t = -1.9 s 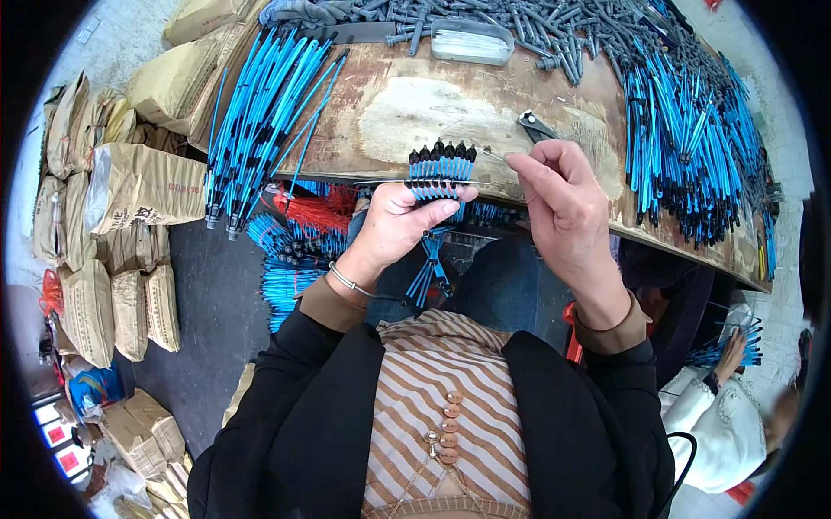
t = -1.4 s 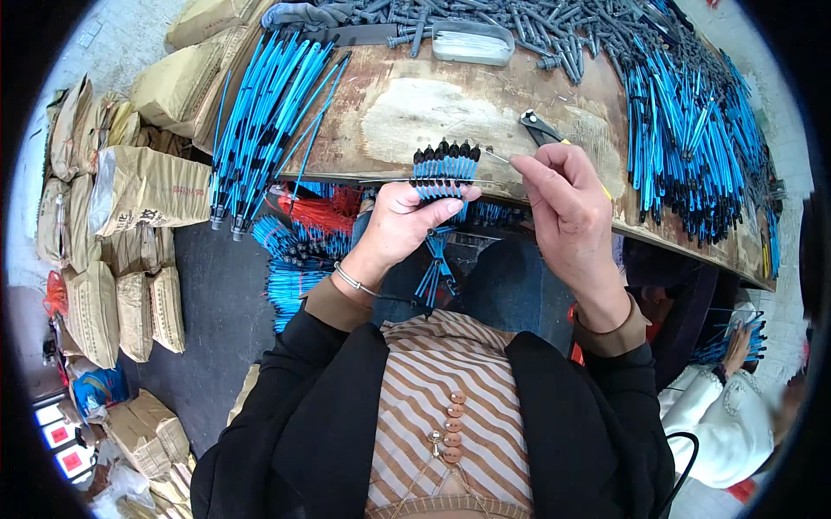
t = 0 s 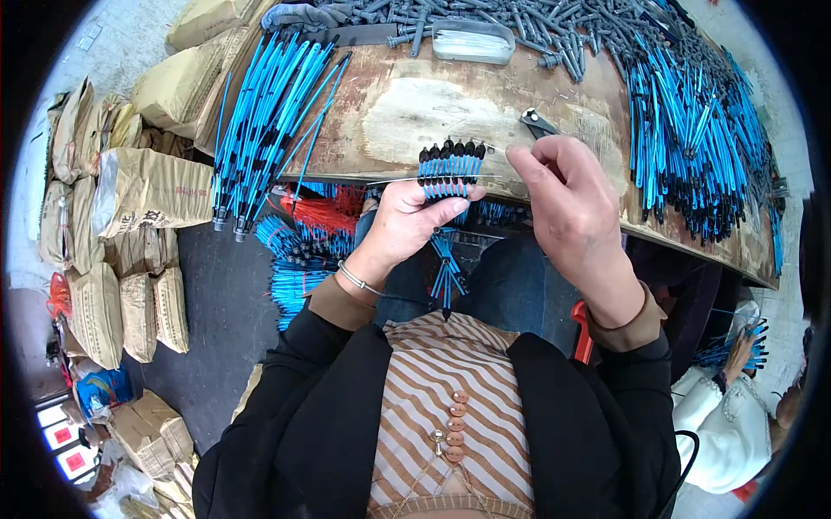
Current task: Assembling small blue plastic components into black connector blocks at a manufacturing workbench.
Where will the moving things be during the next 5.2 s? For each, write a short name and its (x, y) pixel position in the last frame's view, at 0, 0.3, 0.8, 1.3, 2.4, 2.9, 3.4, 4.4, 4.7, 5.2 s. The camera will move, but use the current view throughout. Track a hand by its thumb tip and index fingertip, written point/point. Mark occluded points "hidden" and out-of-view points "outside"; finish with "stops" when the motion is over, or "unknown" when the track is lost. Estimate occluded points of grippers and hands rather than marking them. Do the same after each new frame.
bundle of blue umbrella ribs with black joints: (448, 192) (450, 194) (449, 193) (442, 192) (437, 199) (439, 200) (425, 197) (415, 200) (416, 204) (434, 202)
thin metal wire: (497, 151) (490, 148) (481, 147) (463, 146) (448, 160) (442, 161) (433, 162) (415, 167) (408, 174) hidden
left hand: (464, 209)/(468, 194) (464, 210)/(468, 196) (463, 209)/(470, 192) (455, 208)/(467, 188) (452, 214)/(466, 196) (454, 216)/(469, 198) (437, 213)/(451, 193) (431, 215)/(441, 198) (435, 220)/(443, 202) (454, 219)/(469, 206)
right hand: (536, 173)/(516, 151) (530, 169)/(512, 149) (514, 170)/(493, 149) (495, 159)/(467, 138) (475, 174)/(453, 150) (478, 174)/(441, 150) (474, 172)/(431, 151) (457, 177)/(414, 163) (452, 177)/(408, 170) (453, 175)/(426, 158)

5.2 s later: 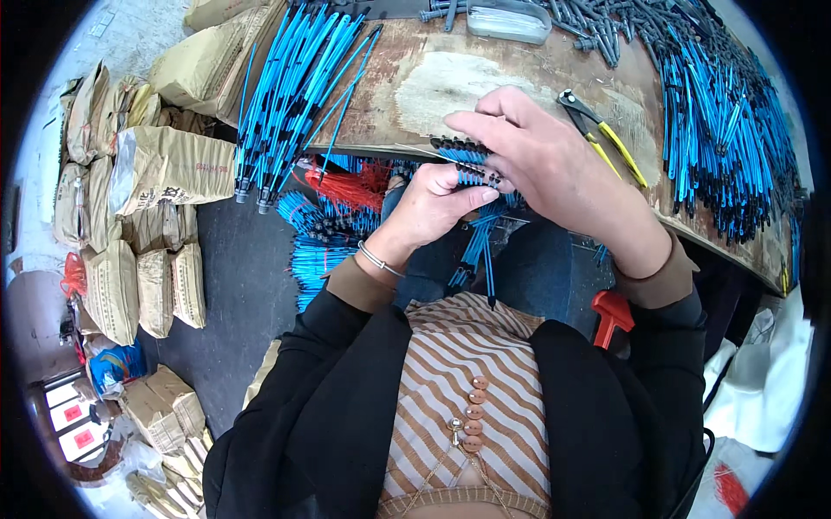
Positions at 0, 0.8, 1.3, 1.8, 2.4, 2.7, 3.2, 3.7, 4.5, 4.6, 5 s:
bundle of blue umbrella ribs with black joints: (470, 176) (491, 172) (488, 159) (487, 184) (484, 234) (485, 230) (487, 220) (488, 216) (483, 210) (481, 209) (476, 208)
thin metal wire: hidden hidden hidden hidden (503, 273) (500, 267) (498, 251) (501, 245) (495, 237) (493, 236) (481, 234)
thin metal wire: hidden hidden hidden hidden hidden hidden hidden (555, 158) (535, 138) (534, 136) (525, 126)
left hand: (488, 197)/(504, 184) (498, 183)/(512, 168) (500, 159)/(508, 141) (492, 199)/(511, 185) (472, 254)/(473, 255) (471, 255)/(474, 254) (488, 254)/(494, 245) (491, 251)/(499, 243) (488, 243)/(489, 241) (485, 241)/(486, 239) (481, 236)/(477, 237)
right hand: (492, 149)/(465, 129) (537, 156)/(538, 152) (596, 121)/(576, 105) (637, 92)/(618, 78) (512, 17)/(515, 17) (521, 22)/(525, 22) (579, 162)/(573, 156) (580, 173)/(571, 162) (559, 148)/(550, 141) (557, 145)/(548, 137) (546, 134)/(534, 127)

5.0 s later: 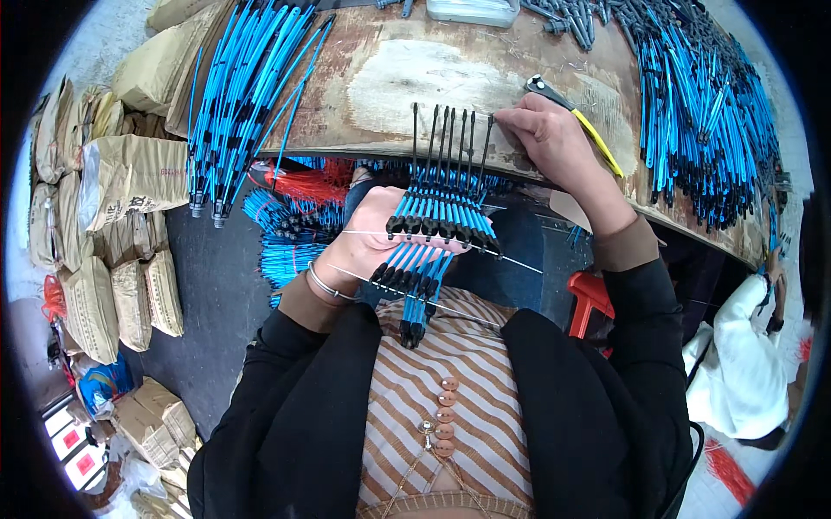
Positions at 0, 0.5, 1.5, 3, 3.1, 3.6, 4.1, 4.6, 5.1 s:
thin metal wire: (444, 240) (441, 234) (439, 227) (454, 214) stops
left hand: (443, 243)/(440, 244) (439, 236)/(437, 235) (436, 238)/(441, 231) (451, 227)/(465, 227) (451, 229)/(467, 226) (453, 231)/(467, 225) (454, 234)/(465, 229) (450, 231)/(462, 224) (451, 234)/(467, 229)
right hand: (515, 123)/(502, 116) (500, 113)/(492, 109) (486, 109)/(456, 99) (518, 121)/(509, 120) (517, 122)/(508, 119) (513, 116)/(505, 116) (512, 115)/(503, 115) (498, 106)/(486, 105) (498, 109)/(472, 105)

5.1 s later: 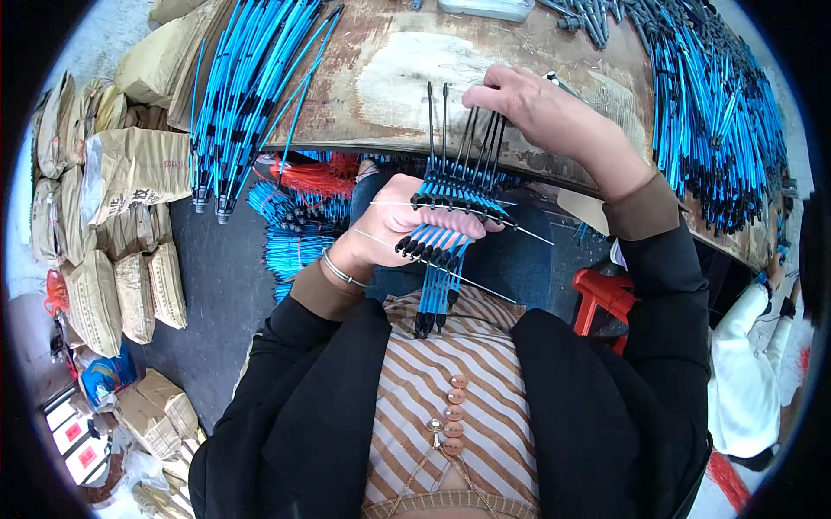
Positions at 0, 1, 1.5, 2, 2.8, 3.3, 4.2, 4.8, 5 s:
bundle of blue umbrella ribs with black joints: (454, 201) (453, 196) (453, 194) (455, 193) (450, 191) (453, 186) (453, 329) (482, 260) (488, 261)
thin metal wire: (465, 210) (463, 204) (464, 202) (462, 201) (457, 197) (459, 188) (478, 314) hidden hidden
thin metal wire: hidden hidden hidden hidden hidden hidden (434, 284) (494, 190) (517, 196)
left hand: (464, 235)/(480, 230) (464, 235)/(478, 228) (463, 234)/(478, 225) (462, 230)/(476, 222) (457, 228)/(475, 219) (462, 226)/(479, 215) (464, 350)/(477, 348) (496, 256)/(506, 241) (499, 264)/(510, 241)

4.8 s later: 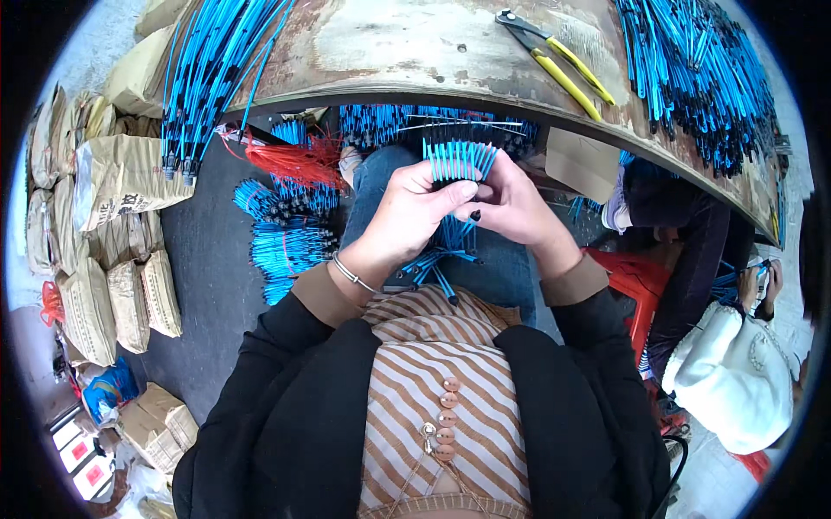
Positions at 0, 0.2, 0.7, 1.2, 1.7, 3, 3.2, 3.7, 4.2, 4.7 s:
bundle of blue umbrella ribs with black joints: (456, 201) (463, 203) (448, 205) (432, 194) (433, 194) (438, 186) (434, 190) (444, 181) (451, 162) (445, 175)
thin metal wire: (461, 123) (487, 129) (482, 133) (442, 126) (443, 121) (454, 120) (443, 132) (440, 137) (447, 128) (444, 130)
left hand: (470, 193)/(480, 175) (475, 202)/(485, 177) (441, 166)/(443, 134) (441, 157)/(453, 145) (444, 157)/(452, 143) (392, 121)/(393, 120) (383, 132)/(383, 135) outside outside outside
right hand: (463, 216)/(456, 173) (448, 202)/(468, 159) (430, 198)/(459, 160) (488, 152)/(498, 137) (503, 161)/(505, 146) (422, 177)/(432, 163) (419, 181)/(431, 166) (429, 166)/(434, 164) (436, 152)/(441, 154) (433, 161)/(439, 162)

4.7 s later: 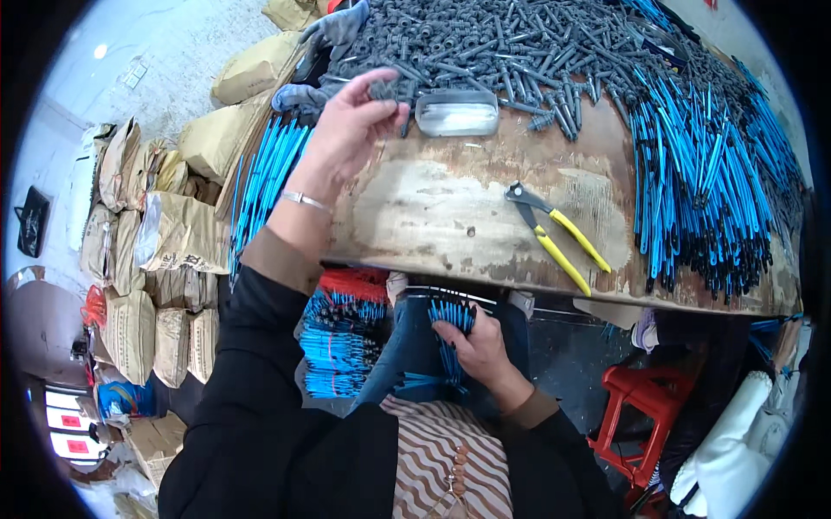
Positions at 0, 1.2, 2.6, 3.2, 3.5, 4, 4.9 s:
bundle of blue umbrella ribs with black joints: (451, 337) (439, 353) (440, 349) (433, 351) (432, 348) (432, 350) (424, 358)
thin metal wire: (453, 298) (447, 308) (442, 305) (435, 307) (428, 301) (423, 295) (416, 303)
gray plastic notched hub: (386, 90) (402, 301) (406, 301) (393, 311) (393, 313) (394, 303) (390, 322)
left hand: (390, 105)/(391, 78) (388, 299)/(397, 281) (406, 323)/(408, 286) (398, 333)/(391, 297) (397, 337)/(389, 302) (399, 328)/(389, 296) (387, 343)/(388, 307)
right hand: (441, 326)/(447, 326) (426, 344)/(438, 332) (426, 338)/(447, 324) (421, 342)/(440, 322) (421, 337)/(441, 313) (421, 329)/(439, 308) (414, 339)/(431, 323)

